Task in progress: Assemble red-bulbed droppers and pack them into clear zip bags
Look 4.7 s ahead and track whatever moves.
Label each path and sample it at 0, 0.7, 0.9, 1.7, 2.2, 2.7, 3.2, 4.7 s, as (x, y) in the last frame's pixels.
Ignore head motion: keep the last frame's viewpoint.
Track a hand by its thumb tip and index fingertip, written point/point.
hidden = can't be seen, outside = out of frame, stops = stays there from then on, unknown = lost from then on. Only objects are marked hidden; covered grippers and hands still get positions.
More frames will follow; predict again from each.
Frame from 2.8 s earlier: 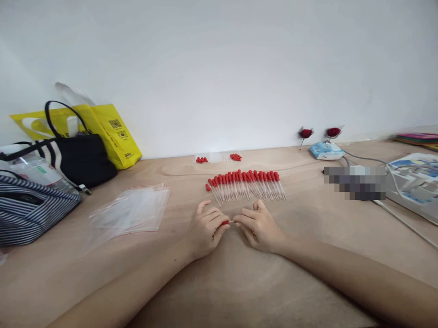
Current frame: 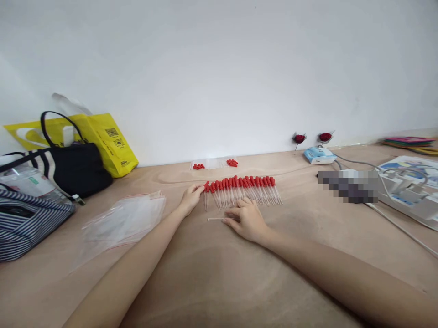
red rubber bulb: hidden (217, 225) (219, 232) (222, 218) (219, 225) (222, 229) (221, 228) (206, 189)
clear glass dropper tube: (218, 219) (247, 211) (249, 208) (234, 218) (231, 224) (233, 228) (232, 227) (206, 202)
right hand: (225, 220)/(227, 217) (255, 213)/(253, 213) (261, 211)/(252, 208) (244, 225)/(240, 225) (241, 226)/(234, 226) (240, 226)/(236, 230) (238, 226)/(235, 231) (245, 230)/(238, 222)

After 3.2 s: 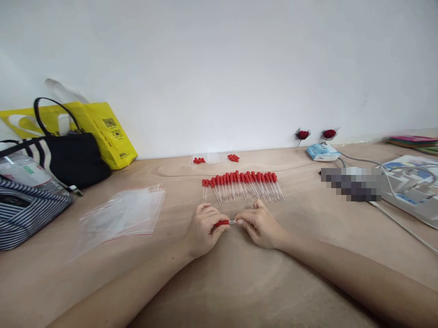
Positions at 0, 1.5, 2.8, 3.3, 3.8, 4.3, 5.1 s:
red rubber bulb: (222, 222) (206, 183) stops
clear glass dropper tube: (233, 221) (205, 196) stops
clear zip bag: hidden (133, 206) (145, 213) (181, 232) (209, 250) (216, 243) (235, 230)
left hand: (227, 224)/(229, 225) (214, 207)/(217, 201) (147, 208)/(148, 204) (175, 217)/(167, 233) (206, 274)/(219, 245) (223, 275)/(236, 226) (225, 243)/(231, 216)
right hand: (239, 221)/(236, 226) (246, 225)/(239, 216) (247, 243)/(234, 219) (242, 231)/(236, 220) (242, 232)/(236, 222) (250, 261)/(241, 248) (262, 264)/(244, 245)

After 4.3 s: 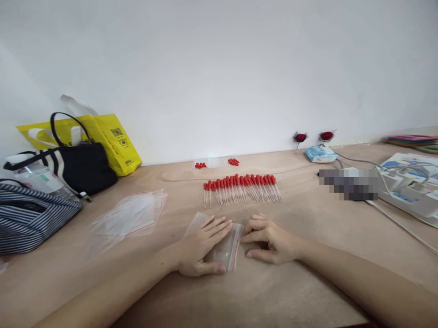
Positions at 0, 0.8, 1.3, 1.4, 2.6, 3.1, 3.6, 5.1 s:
clear zip bag: (216, 241) (233, 228) (231, 225) (232, 225) (232, 227) (232, 228) (233, 233) (234, 228)
red-bulbed glass dropper: hidden hidden (239, 183) (237, 182) (255, 209) (245, 221) (236, 230) (236, 231)
left hand: (224, 274)/(235, 227) (225, 243)/(231, 218) (225, 243)/(232, 220) (226, 244)/(232, 220) (225, 242)/(231, 217) (227, 245)/(232, 218) (222, 247)/(228, 222) (221, 249)/(229, 226)
right hand: (249, 260)/(241, 248) (260, 262)/(244, 245) (238, 173)/(241, 175) (234, 174)/(237, 176) (262, 199)/(263, 205) (252, 221)/(255, 217) (248, 225)/(247, 228) (277, 185)/(279, 193)

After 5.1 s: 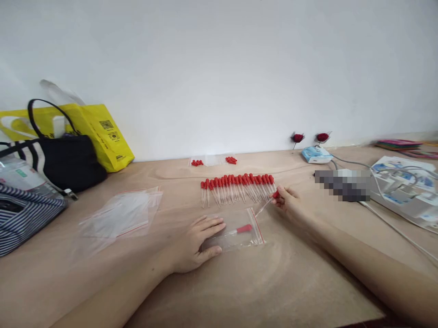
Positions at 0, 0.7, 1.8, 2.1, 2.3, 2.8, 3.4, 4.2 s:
red-bulbed glass dropper: (269, 202) (239, 226) (233, 227) stops
red-bulbed glass dropper: hidden hidden (265, 181) (267, 200) (262, 203) (238, 221) (232, 222) (232, 222)
red-bulbed glass dropper: hidden hidden hidden hidden hidden hidden (258, 185) (270, 188)
right hand: (276, 185)/(277, 193) (250, 224)/(247, 225) (265, 163)/(265, 167) (275, 183)/(276, 188) (269, 190)/(270, 195) (248, 217)/(245, 217) (255, 185)/(252, 187) (277, 169)/(276, 178)

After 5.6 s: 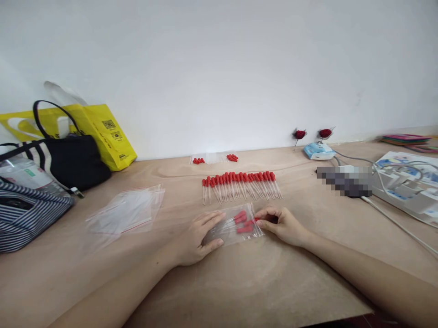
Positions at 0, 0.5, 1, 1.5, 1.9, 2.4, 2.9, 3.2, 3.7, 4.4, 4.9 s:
red-bulbed glass dropper: (250, 222) (234, 224) stops
red-bulbed glass dropper: hidden hidden (264, 177) (275, 188) (270, 207) (266, 208) (268, 213) (254, 229) (249, 225) (246, 229) (238, 233)
right hand: (257, 222)/(255, 221) (253, 211)/(252, 214) (258, 173)/(259, 173) (279, 169)/(280, 176) (278, 190)/(277, 196) (277, 197)/(278, 202) (279, 202)/(280, 205) (264, 226)/(265, 229) (259, 226)/(258, 220) (253, 229)/(255, 224) (252, 233)/(255, 232)

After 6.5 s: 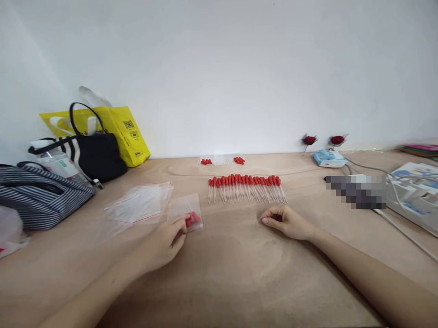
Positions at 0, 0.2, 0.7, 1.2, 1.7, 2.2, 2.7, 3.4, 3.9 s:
clear zip bag: (185, 212) (191, 192) (191, 188) stops
red-bulbed glass dropper: (192, 217) (195, 194) (196, 188) stops
red-bulbed glass dropper: (187, 219) (188, 210) (189, 189) stops
red-bulbed glass dropper: (189, 218) (190, 209) (193, 188) stops
red-bulbed glass dropper: (196, 216) (199, 194) (200, 189) stops
clear zip bag: (137, 202) (137, 202) (139, 201) (174, 218) (239, 251) (227, 248) (228, 230) (234, 231) (232, 230)
left hand: (183, 230)/(185, 235) (185, 211)/(191, 212) (159, 193)/(150, 190) unknown
right hand: (262, 222)/(263, 227) (262, 222)/(263, 228) (262, 223)/(264, 229) (263, 221)/(264, 226) (264, 220)/(261, 221) (247, 255)/(231, 238) (245, 243)/(234, 227) (257, 259)/(240, 236) (260, 272)/(238, 244)

